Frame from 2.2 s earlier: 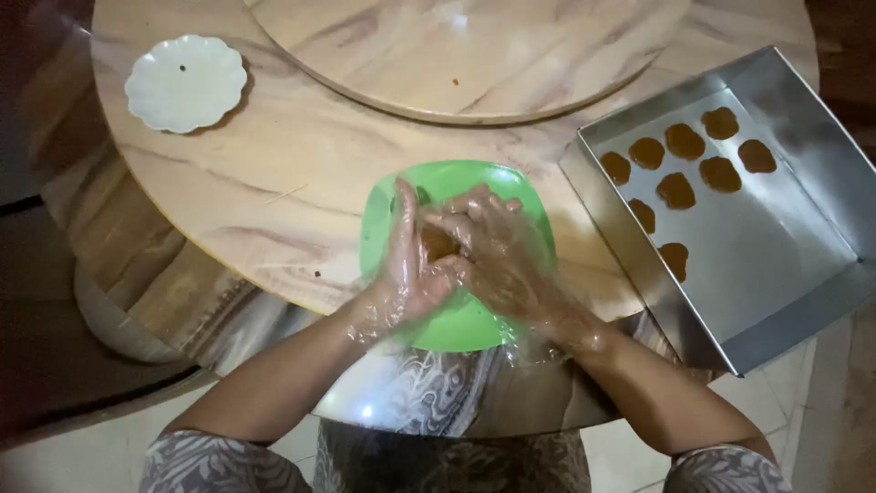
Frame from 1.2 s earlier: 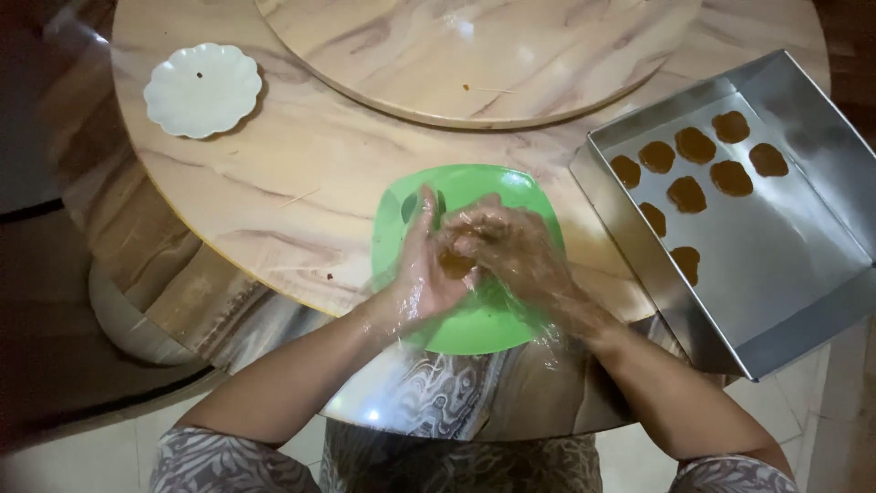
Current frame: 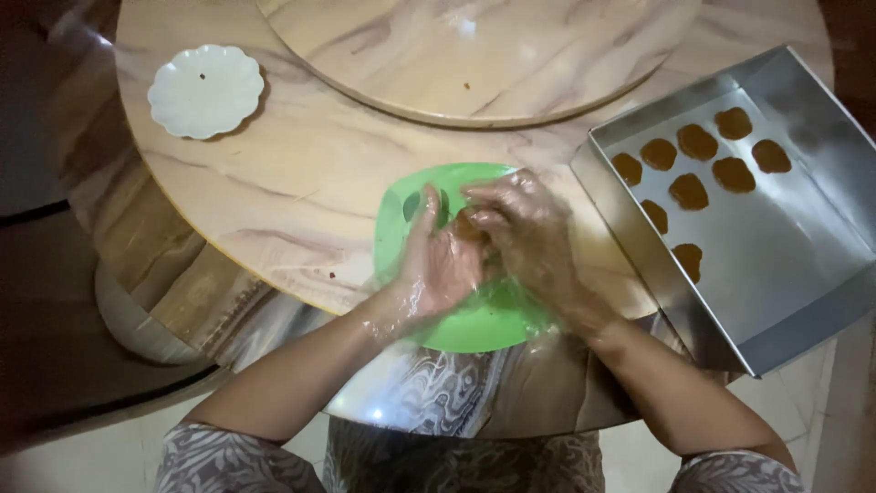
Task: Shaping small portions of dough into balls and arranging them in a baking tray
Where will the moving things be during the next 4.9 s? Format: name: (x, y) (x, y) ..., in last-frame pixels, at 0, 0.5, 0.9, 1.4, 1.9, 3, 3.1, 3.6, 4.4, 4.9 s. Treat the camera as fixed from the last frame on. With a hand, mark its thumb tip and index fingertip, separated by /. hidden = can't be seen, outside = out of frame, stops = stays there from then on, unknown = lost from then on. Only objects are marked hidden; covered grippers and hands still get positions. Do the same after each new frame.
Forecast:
brown dough piece: (471, 222) (479, 224) (467, 245) (481, 237) (467, 219) (437, 259) (436, 258) (442, 235) (448, 253) (429, 247)
left hand: (430, 183)/(505, 199) (415, 170)/(490, 181) (416, 186)/(488, 192) (419, 173)/(488, 182) (416, 172)/(488, 182) (405, 177)/(507, 182) (408, 176)/(504, 183) (396, 180)/(504, 181) (399, 167)/(516, 186) (389, 179)/(486, 172)
right hand: (465, 215)/(462, 193) (449, 218)/(456, 202) (446, 251)/(444, 218) (471, 217)/(473, 221) (466, 212)/(456, 195) (440, 268)/(424, 230) (440, 269)/(425, 231) (436, 266)/(422, 236) (466, 225)/(471, 203) (445, 258)/(443, 239)

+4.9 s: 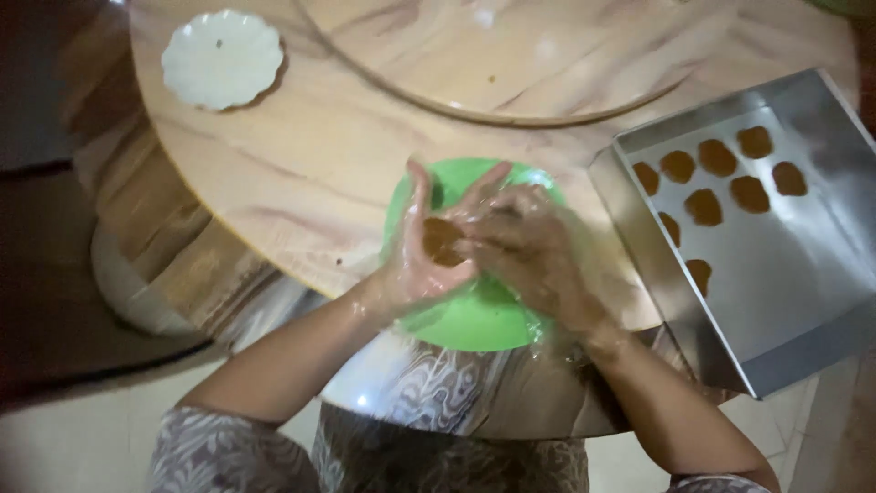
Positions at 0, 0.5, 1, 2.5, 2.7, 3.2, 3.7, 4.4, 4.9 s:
brown dough piece: (442, 241) (449, 241) (457, 241) hidden (440, 239) (453, 247) (463, 254) (450, 229) (441, 211)
left hand: (407, 168)/(505, 169) (401, 176)/(507, 160) (451, 177)/(507, 166) (374, 150)/(465, 125) (384, 171)/(492, 141) (389, 158)/(485, 136) (427, 160)/(490, 171) (430, 169)/(508, 175) (383, 155)/(486, 137)
right hand: (458, 254)/(458, 234) (417, 303)/(400, 240) (450, 260)/(462, 211) (414, 315)/(404, 236) (443, 276)/(431, 221) (419, 313)/(406, 237) (451, 257)/(469, 251) (487, 219)/(486, 209) (449, 246)/(448, 200)

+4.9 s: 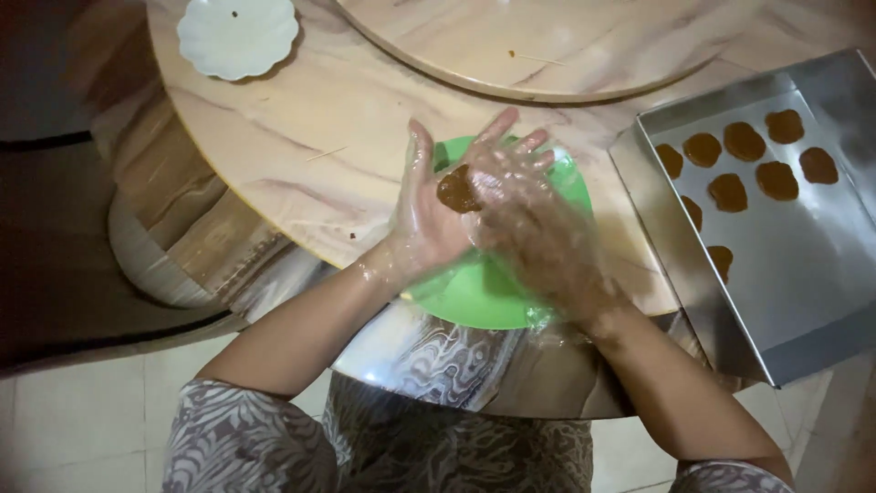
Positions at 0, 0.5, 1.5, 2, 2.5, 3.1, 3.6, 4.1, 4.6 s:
brown dough piece: (458, 189) (466, 191) (464, 206) (469, 212) (472, 197) (469, 204) hidden hidden hidden
left hand: (402, 129)/(508, 113) (411, 116)/(518, 109) (409, 141)/(514, 148) (415, 137)/(523, 158) (409, 128)/(519, 145) (417, 136)/(528, 146) (441, 143)/(511, 167) (433, 136)/(504, 153) (422, 127)/(491, 136)
right hand: (467, 223)/(467, 176) (502, 215)/(480, 192) (490, 270)/(461, 183) (496, 264)/(462, 201) (529, 230)/(510, 187) (469, 287)/(470, 210) (435, 276)/(429, 206) (439, 296)/(437, 210) (436, 300)/(437, 208)

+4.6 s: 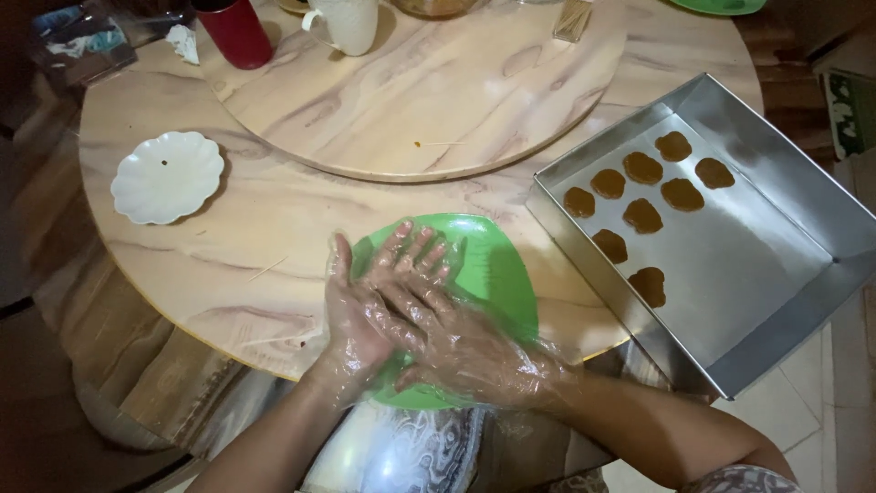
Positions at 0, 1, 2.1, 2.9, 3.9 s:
brown dough piece: hidden (450, 259) (407, 295) (406, 303) (425, 263)
left hand: (336, 232)/(408, 220) (349, 236)/(412, 222) (342, 235)/(423, 213) (343, 236)/(426, 219) (358, 238)/(429, 238)
right hand: (394, 386)/(369, 300) (451, 247)/(442, 254) (397, 321)/(394, 268) (407, 294)/(412, 278) (419, 267)/(426, 254)

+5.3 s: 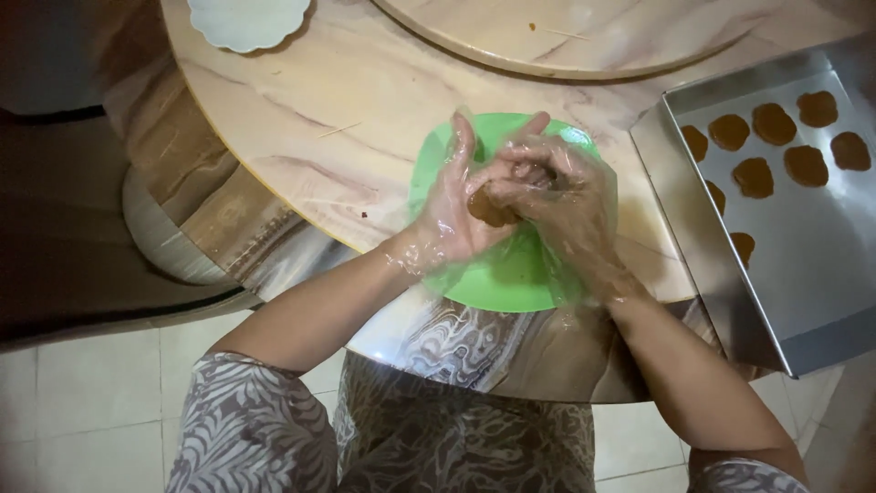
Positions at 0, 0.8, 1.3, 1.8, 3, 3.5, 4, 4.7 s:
brown dough piece: (493, 204) (501, 207) (496, 204) (495, 191) (497, 178) (480, 182) (463, 186) (485, 196)
left hand: (452, 119)/(543, 119) (453, 111)/(555, 152) (446, 97)/(553, 149) (446, 112)/(547, 131) (440, 114)/(516, 124) (419, 109)/(516, 101) (407, 98)/(515, 84) (440, 104)/(515, 98)
right hand: (484, 196)/(502, 149) (485, 188)/(497, 152) (501, 167)/(500, 137) (478, 214)/(492, 149) (497, 182)/(508, 169) (440, 264)/(432, 180) (467, 248)/(462, 160) (475, 204)/(485, 151)

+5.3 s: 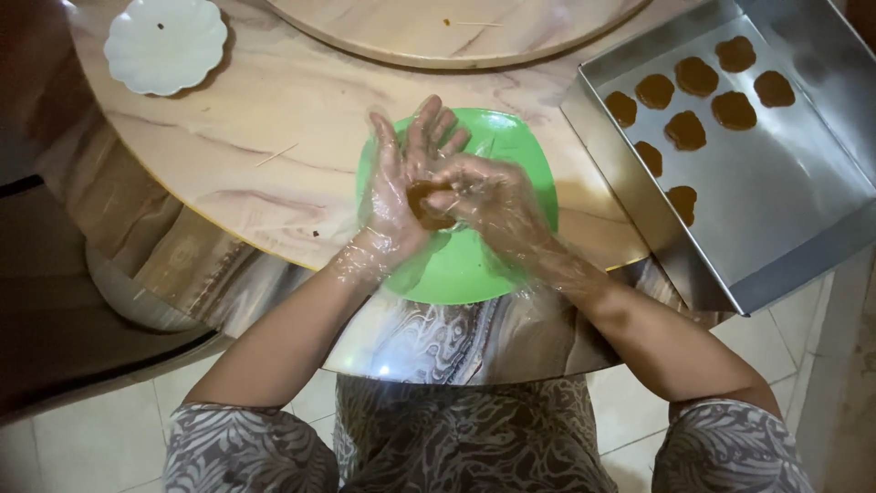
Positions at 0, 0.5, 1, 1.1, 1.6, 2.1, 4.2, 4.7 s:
brown dough piece: (431, 204) (568, 152) (770, 167) (763, 173) (727, 174) (727, 174) (727, 174) hidden
green plastic plate: (457, 205) (457, 205) (457, 205) (457, 205) (457, 205) (457, 205) (79, 238) (365, 208)
square metal baking tray: (745, 148) (745, 148) (745, 148) (745, 148) (745, 148) (745, 148) (432, 249) (554, 294)
left hand: (361, 113)/(432, 95) (328, 100)/(392, 67) (291, 82)/(332, 35) (265, 84)/(301, 49) (260, 245)/(281, 207) (370, 233)/(331, 181) outside (164, 196)/(115, 111)
right hand: (433, 195)/(436, 173) (579, 138)/(594, 119) (774, 162)/(775, 150) (763, 167)/(763, 159) (748, 166)/(751, 148) (737, 189)/(751, 187) (264, 354)/(235, 337) (536, 300)/(545, 250)

